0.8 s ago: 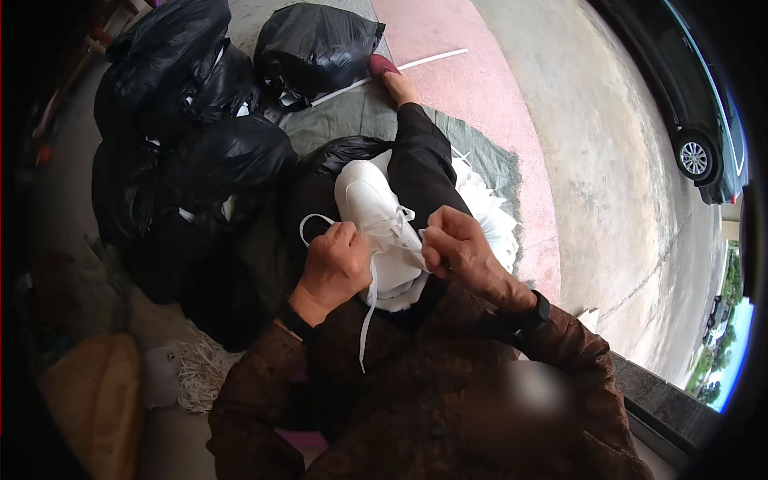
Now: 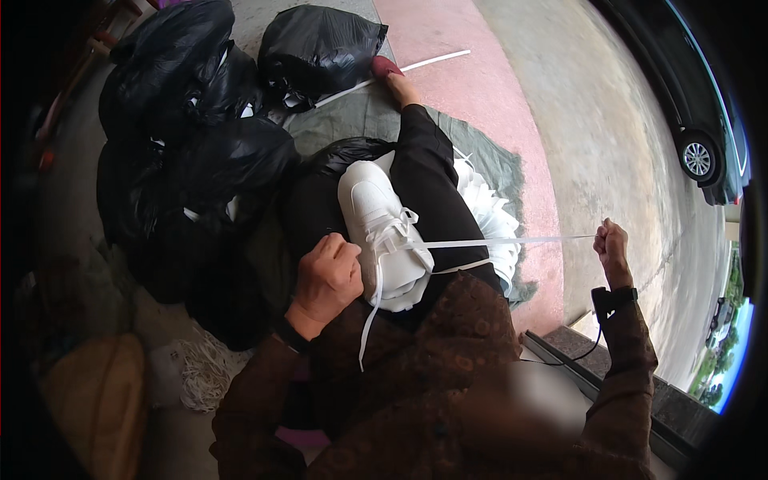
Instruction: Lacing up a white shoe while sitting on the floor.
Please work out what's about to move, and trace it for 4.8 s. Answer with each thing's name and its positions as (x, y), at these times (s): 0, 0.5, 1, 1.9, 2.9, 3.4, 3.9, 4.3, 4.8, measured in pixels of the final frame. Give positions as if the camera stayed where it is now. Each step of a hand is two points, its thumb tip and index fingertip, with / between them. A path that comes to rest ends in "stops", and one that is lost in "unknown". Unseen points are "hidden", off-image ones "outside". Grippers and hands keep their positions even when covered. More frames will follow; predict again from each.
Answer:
white shoelace: (406, 241) (360, 250) (372, 253) (378, 249) stops
left hand: (351, 256)/(348, 256) (179, 311)/(198, 328) (288, 288)/(284, 285) (360, 264)/(348, 287) (329, 299)/(337, 282) (259, 273)/(258, 304) (286, 271)/(292, 270) (356, 284)/(358, 277) (352, 266)/(349, 267)
right hand: (586, 213)/(586, 221) (403, 231)/(404, 209) (397, 246)/(396, 233) (406, 258)/(416, 244) (435, 249)/(439, 245) (420, 249)/(413, 239) (409, 245)/(415, 241) (412, 260)/(418, 242) (414, 256)/(416, 245)

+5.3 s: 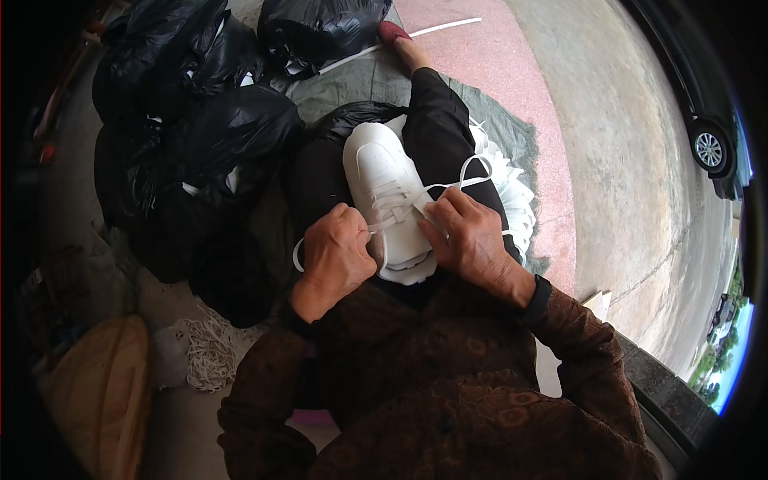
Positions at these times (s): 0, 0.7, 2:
white shoelace: (390, 216) (394, 208) (386, 242)
left hand: (360, 231)/(359, 230) (369, 246)/(367, 228) (414, 314)/(409, 297)
right hand: (428, 224)/(433, 211) (438, 212)/(436, 201) (394, 418)/(393, 413)

